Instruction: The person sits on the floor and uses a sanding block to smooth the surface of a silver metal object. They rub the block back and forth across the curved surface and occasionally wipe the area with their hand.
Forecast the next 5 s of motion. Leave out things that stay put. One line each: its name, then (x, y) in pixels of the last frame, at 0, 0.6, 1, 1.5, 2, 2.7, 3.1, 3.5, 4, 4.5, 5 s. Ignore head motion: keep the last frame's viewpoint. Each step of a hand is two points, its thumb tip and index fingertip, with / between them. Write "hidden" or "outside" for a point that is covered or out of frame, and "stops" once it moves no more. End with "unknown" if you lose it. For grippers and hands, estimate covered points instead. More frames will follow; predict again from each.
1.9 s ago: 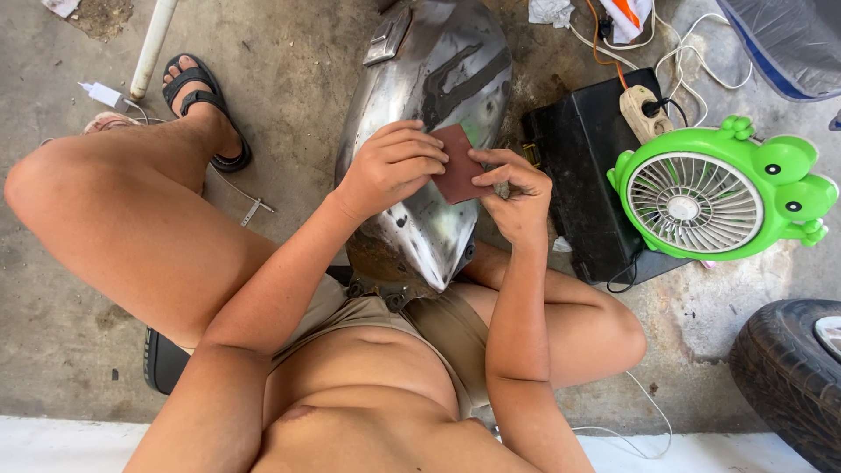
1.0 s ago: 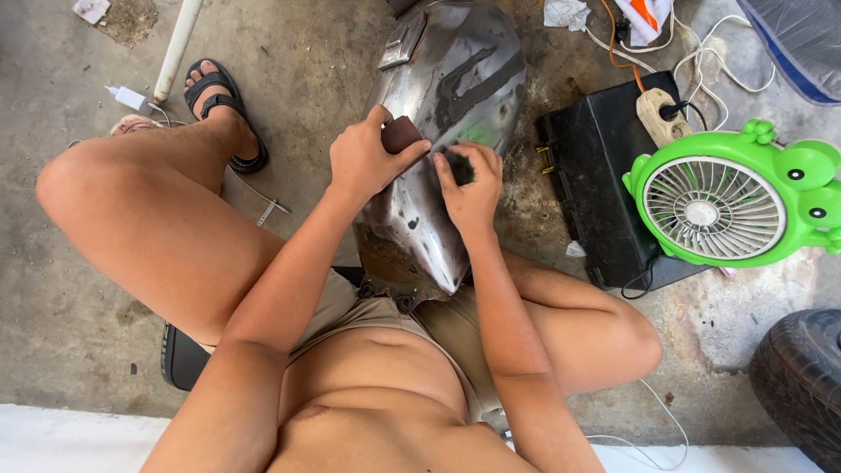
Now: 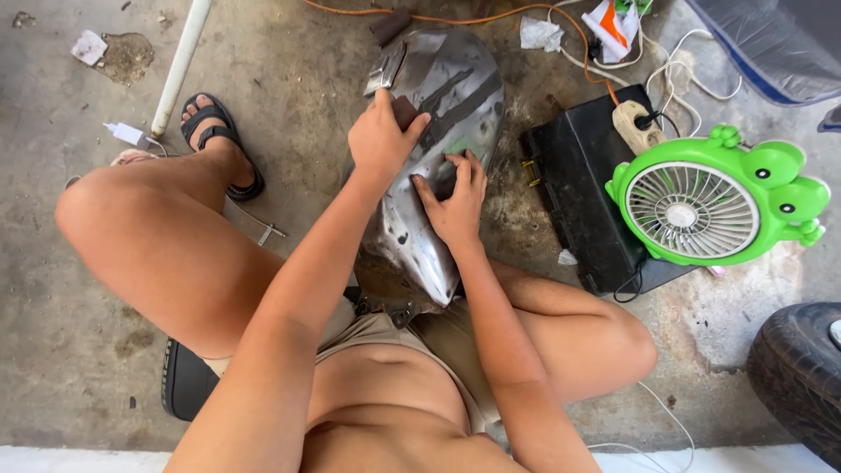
reddish-brown sanding block: (401, 113) (402, 115) (399, 129) (395, 132) (403, 117) (393, 154) (401, 153) (400, 144) (392, 139) (388, 146) (381, 137)
left hand: (425, 121)/(388, 112) (425, 121)/(391, 111) (415, 138)/(384, 125) (414, 136)/(401, 124) (421, 113)/(405, 107) (415, 145)/(398, 144) (422, 149)/(406, 147) (420, 145)/(402, 140) (418, 142)/(398, 135) (416, 143)/(396, 107) (413, 135)/(395, 101)
right hand: (414, 175)/(447, 158) (419, 173)/(447, 160) (419, 173)/(445, 160) (425, 173)/(448, 161) (429, 174)/(446, 162) (442, 166)/(471, 158) (447, 164)/(479, 158) (443, 160)/(475, 153) (440, 163)/(472, 153) stops

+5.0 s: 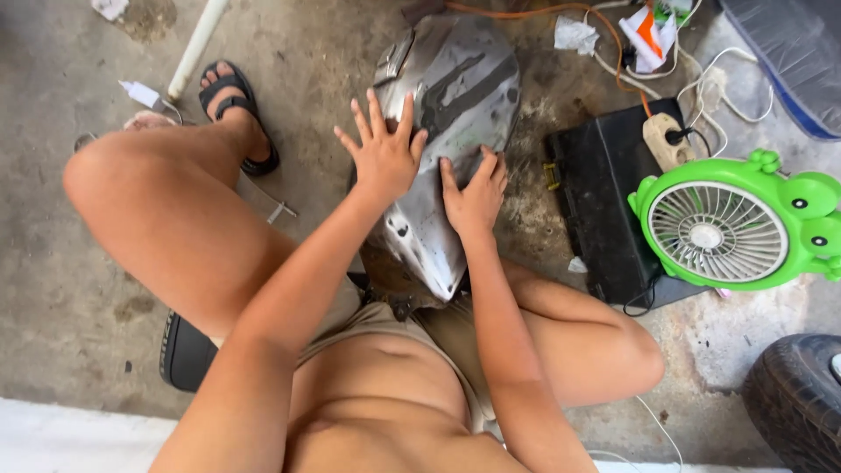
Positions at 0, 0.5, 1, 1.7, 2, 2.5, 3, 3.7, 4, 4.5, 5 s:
reddish-brown sanding block: (392, 129) (389, 113) (388, 114) (388, 115) (382, 94) (375, 106) (383, 111) (389, 105) (387, 110) (395, 105) (400, 111)
left hand: (425, 129)/(409, 91) (419, 117)/(409, 82) (419, 111)/(411, 75) (417, 117)/(410, 77) (411, 98)/(401, 57) (409, 111)/(388, 67) (415, 110)/(394, 71) (416, 107)/(394, 66) (413, 105)/(392, 68) (420, 106)/(407, 68) (429, 115)/(422, 74)

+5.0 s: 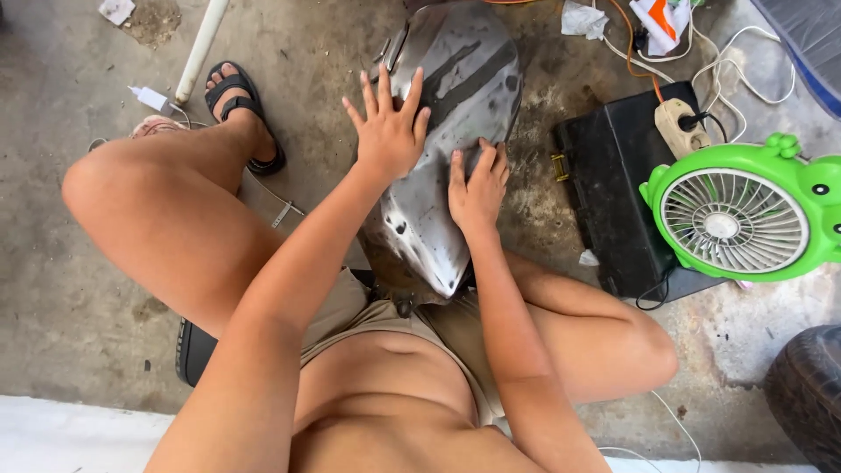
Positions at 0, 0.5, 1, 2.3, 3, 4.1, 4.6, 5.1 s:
reddish-brown sanding block: (396, 108) (389, 114) (394, 120) (401, 104) (393, 144) (393, 140) (390, 176) (394, 190)
left hand: (425, 109)/(416, 68) (415, 114)/(405, 72) (423, 125)/(415, 81) (439, 117)/(427, 69) (432, 153)/(417, 104) (440, 143)/(414, 93) (440, 183)/(418, 130) (425, 198)/(417, 155)

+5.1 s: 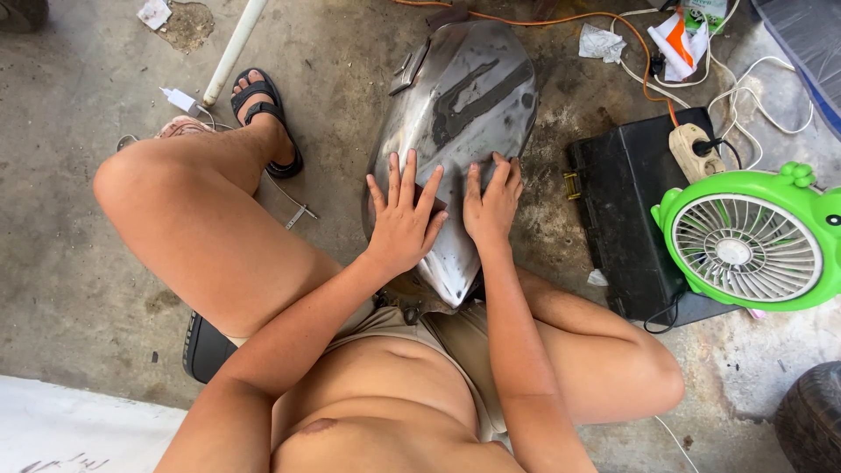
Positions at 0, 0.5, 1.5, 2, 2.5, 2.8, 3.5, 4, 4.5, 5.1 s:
reddish-brown sanding block: (414, 200) (419, 184) (420, 130) (432, 117) (428, 109) (435, 86) (433, 116) (433, 113) (426, 113) (420, 105)
left hand: (444, 210)/(439, 168) (453, 236)/(443, 197) (472, 184)/(445, 129) (479, 165)/(459, 112) (475, 168)/(458, 114) (480, 137)/(457, 85) (479, 176)/(465, 115) (477, 173)/(463, 113) (468, 165)/(453, 112) (467, 162)/(446, 105)

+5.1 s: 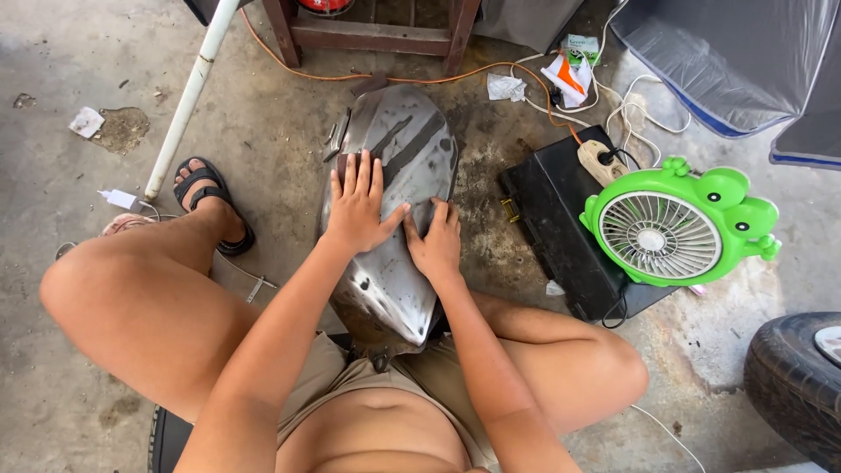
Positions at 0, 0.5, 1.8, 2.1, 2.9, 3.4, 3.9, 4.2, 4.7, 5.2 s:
reddish-brown sanding block: (352, 166) (361, 165) (368, 138) (354, 174) (361, 143) (364, 156) (367, 153) (370, 166) stops
left hand: (406, 208)/(376, 161) (414, 210)/(383, 154) (420, 188)/(384, 135) (414, 223)/(378, 169) (412, 184)/(382, 140) (414, 199)/(386, 154) (418, 195)/(389, 153) (425, 211)/(392, 165) stops

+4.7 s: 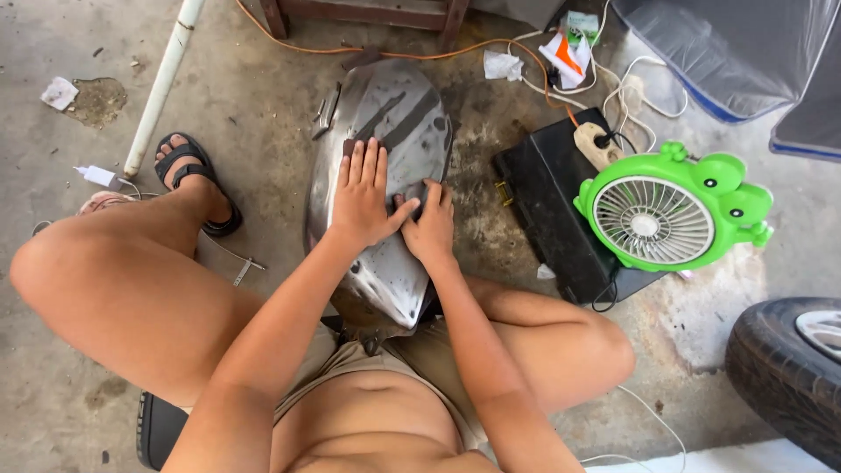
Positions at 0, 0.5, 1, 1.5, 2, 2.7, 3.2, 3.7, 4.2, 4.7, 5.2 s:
reddish-brown sanding block: (359, 151) (356, 156) (352, 165) (339, 170) (370, 130) (351, 150) (361, 146) (370, 150) (385, 147) (380, 177) (361, 142)
left hand: (416, 202)/(378, 149) (413, 201)/(378, 152) (412, 208)/(374, 158) (396, 215)/(364, 166) (418, 170)/(393, 123) (399, 199)/(374, 146) (385, 217)/(387, 150) (388, 215)/(397, 152) (417, 212)/(413, 147) (403, 257)/(399, 190) (405, 197)/(381, 141)

